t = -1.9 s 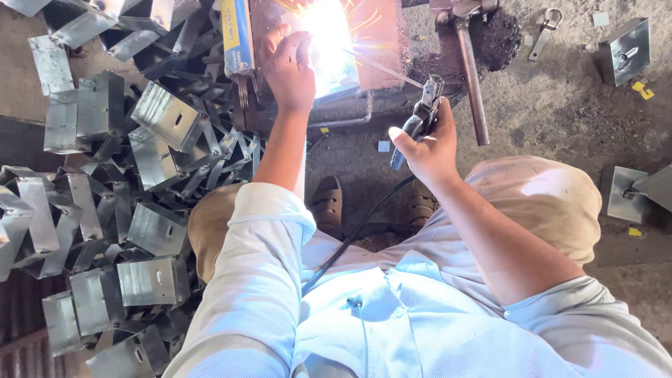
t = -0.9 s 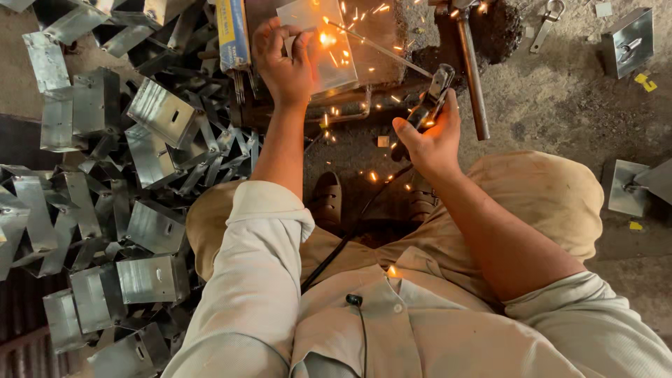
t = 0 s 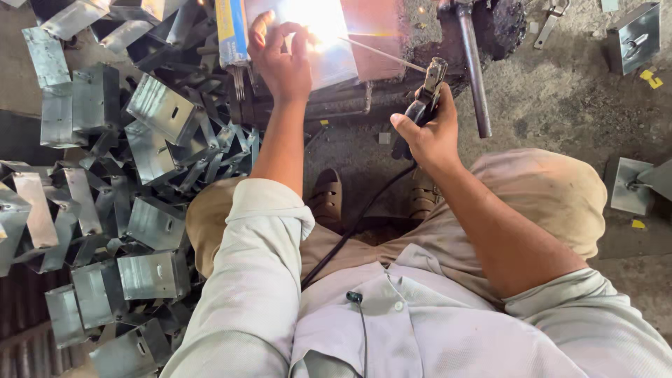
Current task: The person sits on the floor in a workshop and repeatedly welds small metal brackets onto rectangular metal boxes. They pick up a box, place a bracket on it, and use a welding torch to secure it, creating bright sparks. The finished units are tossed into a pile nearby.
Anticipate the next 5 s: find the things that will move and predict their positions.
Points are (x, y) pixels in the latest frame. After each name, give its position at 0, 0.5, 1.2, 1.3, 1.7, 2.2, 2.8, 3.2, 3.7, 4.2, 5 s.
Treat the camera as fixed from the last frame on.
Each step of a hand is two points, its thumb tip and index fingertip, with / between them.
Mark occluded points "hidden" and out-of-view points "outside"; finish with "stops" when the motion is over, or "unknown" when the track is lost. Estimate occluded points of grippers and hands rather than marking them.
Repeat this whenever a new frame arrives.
welding electrode holder with cable: (422, 106) (447, 96) (459, 105) (468, 100) (481, 92) (478, 85) (420, 95) (421, 87) (418, 91) (419, 89) (423, 84)
rectangular metal box: (319, 40) (317, 41) (279, 64) (271, 67) (248, 92) (300, 73) (300, 64) (300, 55) (303, 57) (305, 55) (299, 56)
small metal bracket with ring: (313, 34) (311, 34) (268, 63) (260, 69) (241, 123) (290, 63) stops
left hand: (302, 33)/(300, 32) (295, 28)/(292, 28) (341, 90)/(265, 70) (329, 86)/(258, 70) (235, 132)/(301, 108) (289, 110)/(259, 40) (281, 111)/(259, 39) (282, 107)/(259, 38) (283, 105)/(259, 32) (285, 104)/(260, 30) (285, 100)/(253, 21)
right hand: (395, 116)/(419, 99) (416, 100)/(444, 81) (431, 102)/(455, 86) (437, 102)/(462, 84) (456, 91)/(481, 75) (458, 82)/(478, 68) (398, 106)/(412, 74) (400, 102)/(416, 66) (395, 104)/(414, 64) (397, 102)/(415, 64) (400, 94)/(420, 60)

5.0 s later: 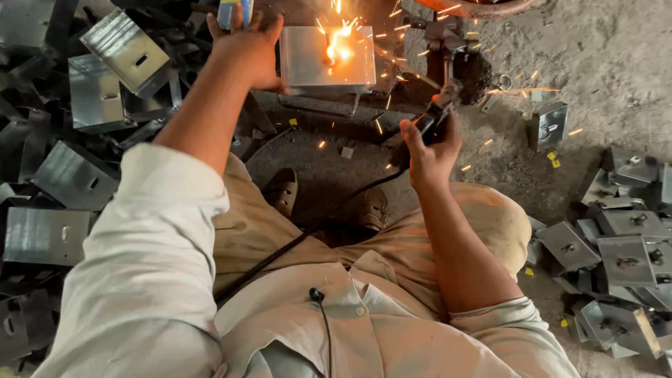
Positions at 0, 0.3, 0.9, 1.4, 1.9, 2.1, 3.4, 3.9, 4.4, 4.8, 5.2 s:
welding electrode holder with cable: (428, 123) (406, 141) (255, 181) (261, 173) (264, 172) (266, 172) (397, 141) (575, 254) (518, 264) (541, 249) (541, 249)
rectangular metal box: (328, 59) (341, 74) (341, 74) (341, 74) (341, 74) (341, 74) (341, 74) (341, 74) (389, 97) (598, 191) outside
small metal bracket with ring: (331, 50) (331, 50) (331, 50) (331, 50) (331, 50) (331, 50) (331, 50) (331, 50) (455, 126) (520, 166) (662, 280)
small dark flat metal strip: hidden hidden hidden hidden hidden hidden hidden hidden hidden (465, 268) (479, 273)
left hand: (287, 95)/(282, 10) (350, 195)/(354, 157) (378, 206)/(399, 194) (397, 213)/(414, 202) (387, 168)/(398, 153) (406, 203)/(419, 187) (365, 222)/(378, 200) (322, 111)/(302, 31) (389, 131)/(411, 69) (540, 203)/(623, 157) (483, 235)/(510, 195)
right hand: (408, 124)/(429, 102) (403, 151)/(425, 120) (316, 182)/(326, 142) (325, 176)/(332, 136) (327, 177)/(334, 137) (328, 177)/(335, 136) (433, 126)/(437, 114) (597, 249)/(582, 245) (489, 249)/(476, 257) (482, 250)/(475, 265) (493, 255)/(487, 267)

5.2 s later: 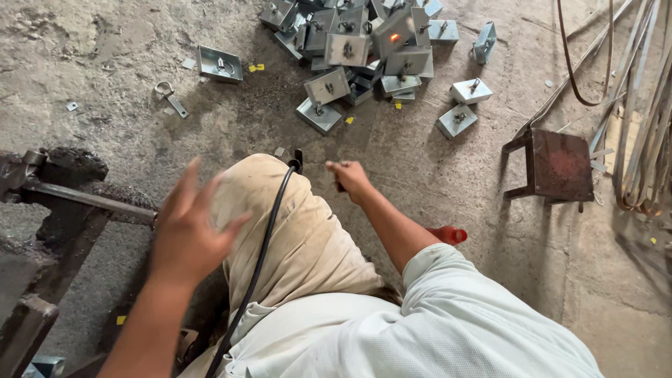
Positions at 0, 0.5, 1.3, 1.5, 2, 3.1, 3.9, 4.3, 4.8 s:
rectangular metal box: outside outside outside outside outside (2, 294) (17, 300) stops
small metal bracket with ring: hidden hidden hidden hidden hidden hidden outside (3, 271) outside
small dark flat metal strip: (339, 183) (275, 218) (105, 311) (109, 296) (105, 289) (97, 250) hidden hidden hidden
left hand: (244, 220)/(214, 177) outside outside outside outside outside outside outside outside
right hand: (328, 162)/(336, 173) (258, 77)/(264, 93) (67, 304)/(76, 299) (61, 292)/(72, 287) (51, 288)/(60, 281) (95, 267)/(89, 248) (61, 229)/(53, 179) (76, 267)/(59, 255) (91, 223)/(68, 196)

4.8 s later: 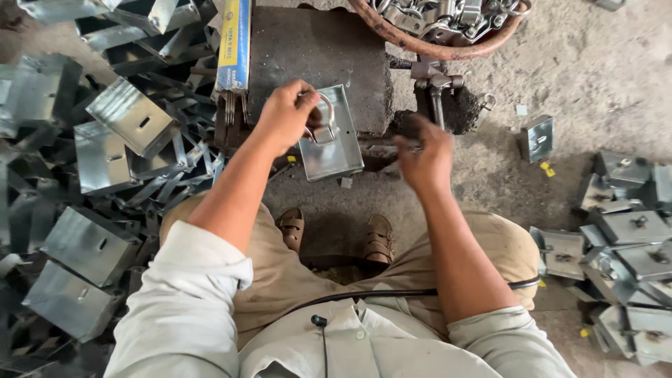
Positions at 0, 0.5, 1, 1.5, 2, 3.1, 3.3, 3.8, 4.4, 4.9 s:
welding electrode holder with cable: hidden hidden hidden hidden hidden hidden hidden (538, 276) (577, 151) (427, 147)
rectangular metal box: (329, 134) (329, 134) (329, 134) (329, 134) (329, 134) (316, 97) (316, 93) (312, 92) stops
small metal bracket with ring: (321, 121) (328, 113) (336, 113) (333, 112) (333, 114) (316, 90) (317, 86) (315, 84) (312, 81) (308, 84)
ball-peen hammer with metal handle: (438, 105) (434, 114) (597, 229) (536, 131) (386, 148) (436, 138) stops
left hand: (321, 97)/(323, 103) (325, 86)/(322, 88) (333, 87)/(328, 90) (325, 91)/(319, 77) (325, 93)/(318, 83) (317, 79)/(321, 78) (313, 77)/(316, 73) (311, 76)/(311, 74) (308, 75)/(304, 69) (304, 78)/(303, 75)
right hand: (397, 142)/(414, 120) (425, 154)/(438, 131) (479, 206)/(480, 186) (461, 186)/(470, 164) (393, 189)/(404, 163) (499, 179)/(512, 164) (544, 226)/(562, 218) (533, 265)/(515, 261) (593, 163)/(565, 144) (390, 160)/(416, 149)

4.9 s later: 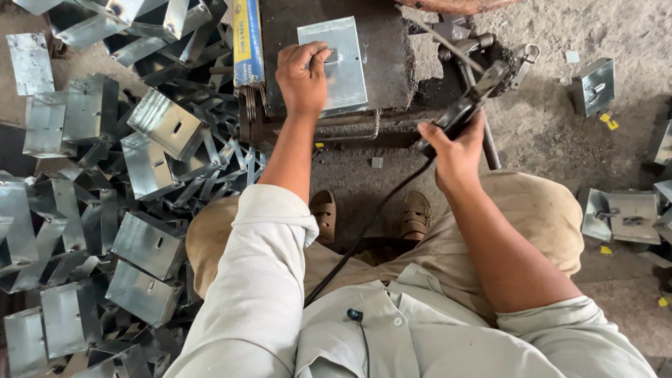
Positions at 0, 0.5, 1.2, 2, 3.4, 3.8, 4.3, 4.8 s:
welding electrode holder with cable: (464, 107) (428, 119) (418, 120) (419, 117) (417, 118) (437, 106) (452, 95) (452, 105)
rectangular metal box: (333, 65) (335, 65) (336, 64) (341, 66) (337, 66) (334, 65) (327, 59) (307, 57)
small metal bracket with ring: (331, 56) (334, 56) (332, 57) hidden hidden (333, 56) (323, 47) (298, 42)
left hand: (325, 50)/(324, 47) (324, 48)/(323, 45) (322, 47)/(323, 44) (317, 50)/(317, 44) (320, 49)/(318, 49) (319, 48)/(317, 44) (318, 57)/(294, 46) (338, 85)/(278, 74)
right hand: (425, 125)/(454, 110) (397, 137)/(426, 115) (393, 139)/(417, 118) (391, 137)/(415, 115) (391, 135)/(414, 116) (405, 123)/(431, 106) (420, 107)/(453, 79) (426, 109)/(461, 78)

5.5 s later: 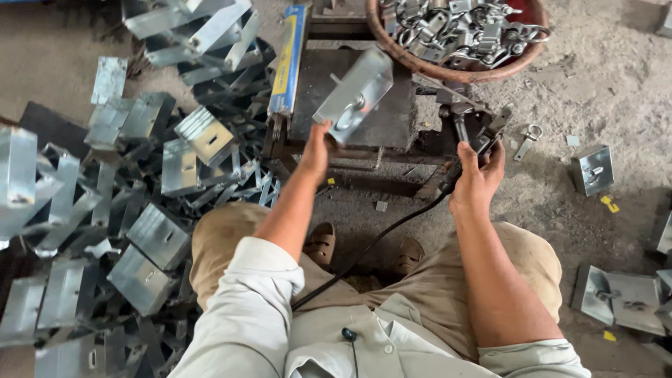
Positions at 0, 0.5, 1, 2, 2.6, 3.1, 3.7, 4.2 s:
welding electrode holder with cable: (479, 149) (443, 144) (435, 147) (440, 147) (440, 149) (446, 148) (358, 172) (363, 169)
rectangular metal box: (354, 96) (365, 115) (369, 110) (374, 108) (374, 108) (360, 116) stops
small metal bracket with ring: (351, 97) (371, 109) (371, 109) (371, 109) (371, 109) (371, 109) (371, 109) hidden
left hand: (327, 125)/(333, 108) (325, 147)/(325, 91) (325, 142)/(329, 86) (331, 142)/(332, 86) (331, 140)/(331, 87) (380, 194)/(376, 166) (417, 244)/(431, 228) (414, 247)/(431, 235)
right hand: (463, 145)/(485, 132) (424, 150)/(452, 127) (417, 153)/(433, 138) (422, 153)/(435, 138) (423, 154)/(434, 140) (426, 156)/(444, 136) (350, 189)/(364, 153) (355, 182)/(365, 148)

